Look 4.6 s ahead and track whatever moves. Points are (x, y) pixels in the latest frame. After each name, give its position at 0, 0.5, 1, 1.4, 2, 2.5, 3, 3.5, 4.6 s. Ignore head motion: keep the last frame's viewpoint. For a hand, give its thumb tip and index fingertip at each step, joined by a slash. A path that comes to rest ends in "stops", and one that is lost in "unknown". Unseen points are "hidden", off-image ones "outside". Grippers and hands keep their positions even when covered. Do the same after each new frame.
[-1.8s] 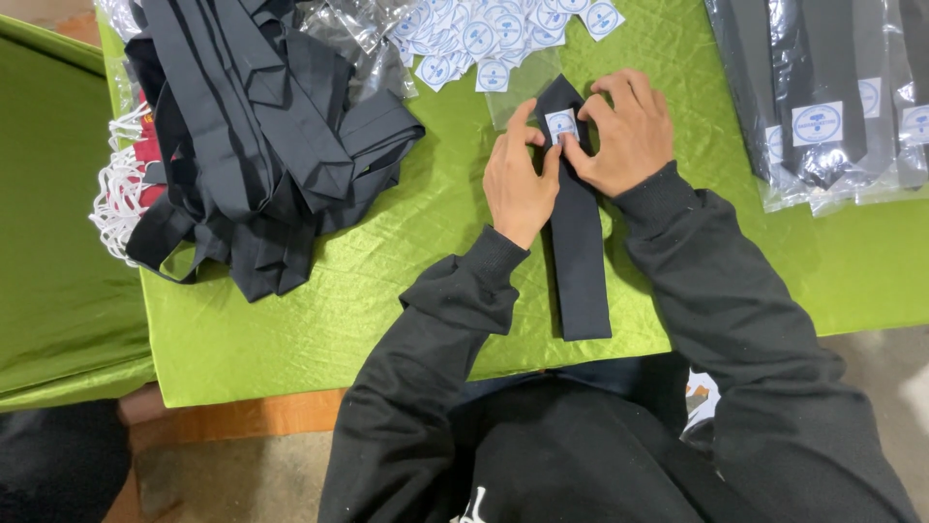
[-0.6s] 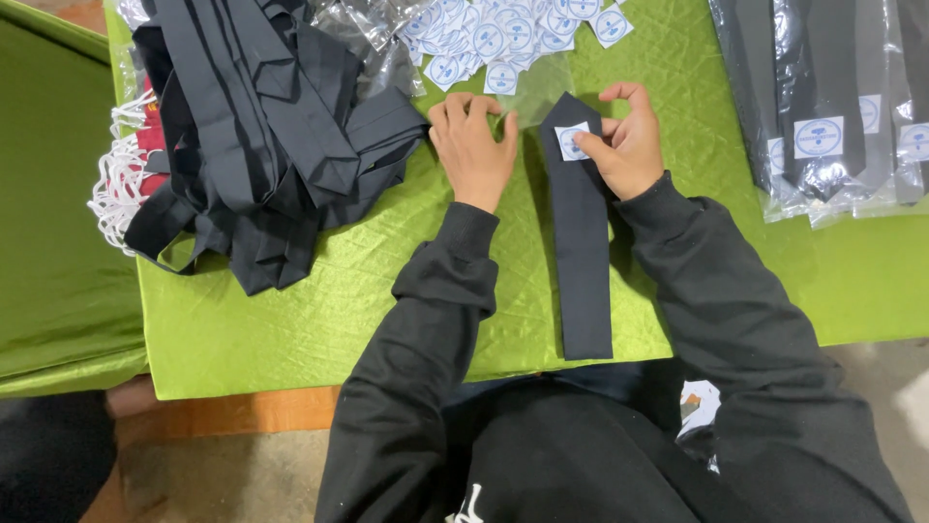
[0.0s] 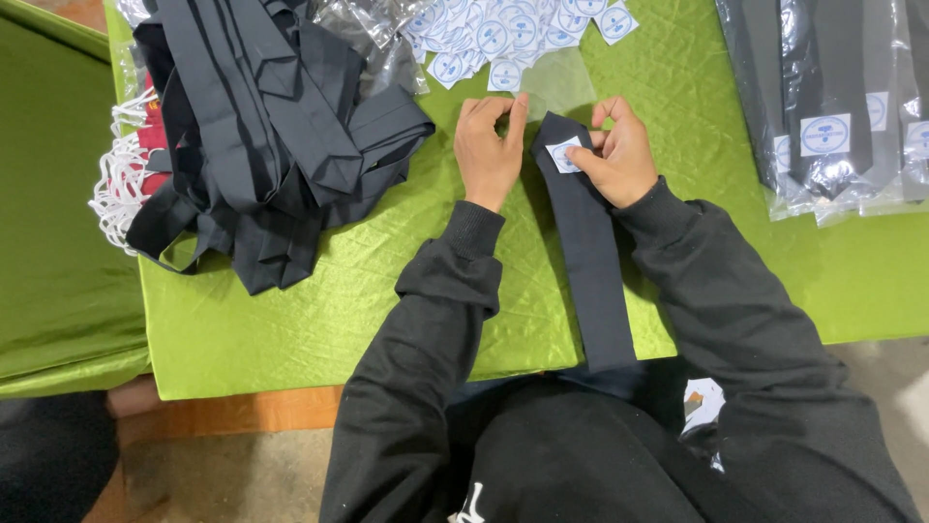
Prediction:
folded dark necktie: (592, 250) (592, 232) (600, 249) (603, 246) (597, 227) (597, 220) (599, 215) (600, 212) (592, 227)
white label with blue logo: (566, 155) (573, 140) (564, 160) (570, 152) (577, 131) (576, 127) (585, 119) (587, 119) (563, 145)
left hand: (523, 99)/(520, 124) (531, 104)/(527, 122) (521, 100)/(518, 121) (525, 102)/(520, 122) (537, 109)/(530, 124) (548, 120)/(544, 128) (540, 112)/(543, 125) (549, 119)/(549, 136) (538, 112)/(521, 60)
right hand: (570, 145)/(595, 129) (578, 131)/(608, 128) (564, 153)/(596, 159) (572, 143)/(603, 156) (580, 120)/(611, 139) (580, 118)/(604, 104) (587, 110)/(605, 91) (589, 112)/(607, 88) (563, 138)/(585, 79)

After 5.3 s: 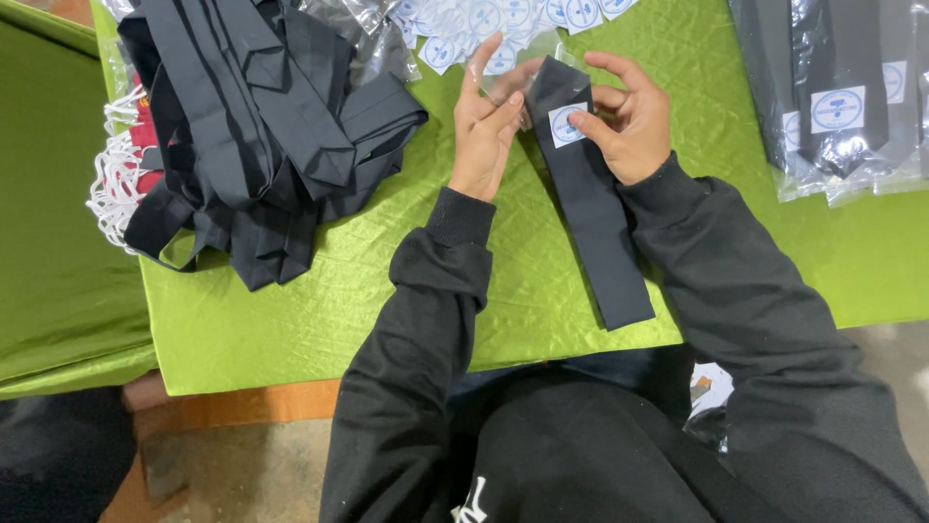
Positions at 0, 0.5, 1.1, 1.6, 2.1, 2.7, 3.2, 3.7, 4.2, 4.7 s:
folded dark necktie: (592, 198) (593, 197) (592, 192) (595, 189) (594, 187) (585, 184) (578, 180) (572, 167) (576, 163) (583, 167)
white label with blue logo: (569, 123) (563, 122) (564, 117) (567, 111) (566, 108) (554, 107) (542, 106) (538, 90) (546, 87) (557, 88)
clear plastic sleeve: (531, 65) (548, 68) (541, 66) (538, 66) (554, 68) (545, 74) (534, 76) (530, 74) (545, 77) (556, 82)
left hand: (521, 92)/(496, 37) (546, 99)/(535, 46) (513, 81)/(522, 51) (498, 79)/(514, 45) (542, 90)/(540, 59) (559, 105)/(524, 50) (546, 103)/(510, 46) (530, 88)/(508, 52) (520, 82)/(498, 71) (520, 82)/(540, 73)
right hand: (567, 115)/(585, 60) (567, 109)/(597, 61) (566, 114)/(588, 55) (570, 109)/(605, 41) (570, 105)/(608, 43) (587, 92)/(583, 102) (564, 138)/(598, 149) (565, 126)/(597, 146) (564, 113)/(591, 79) (565, 102)/(587, 79)

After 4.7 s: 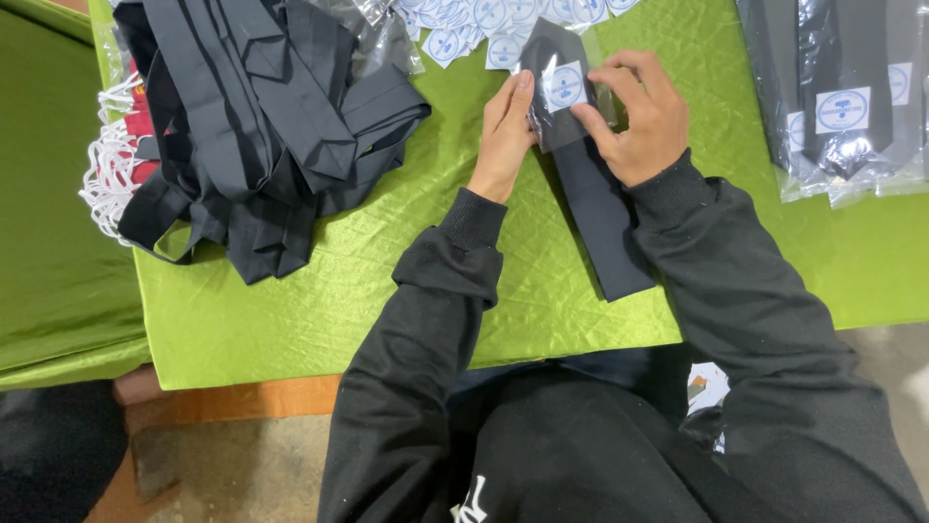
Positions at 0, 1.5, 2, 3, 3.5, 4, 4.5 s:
folded dark necktie: (588, 166) (586, 176) (588, 164) (598, 158) (599, 130) stops
white label with blue logo: (563, 86) (561, 97) (558, 79) (582, 69) (587, 45) (586, 36) (590, 37)
clear plastic sleeve: (563, 80) (561, 88) (554, 77) (587, 112) (594, 107) stops
left hand: (527, 79)/(546, 70) (556, 121)/(542, 84) (551, 128)/(534, 85) (595, 178)/(573, 124) (596, 193)/(577, 141) (597, 203)/(579, 148) (603, 209)/(577, 153)
right hand: (572, 100)/(594, 77) (654, 257)/(626, 239) (615, 292)/(645, 217) (622, 269)/(643, 221) (624, 254)/(651, 219) (623, 245)/(656, 215) (636, 237)/(620, 233)

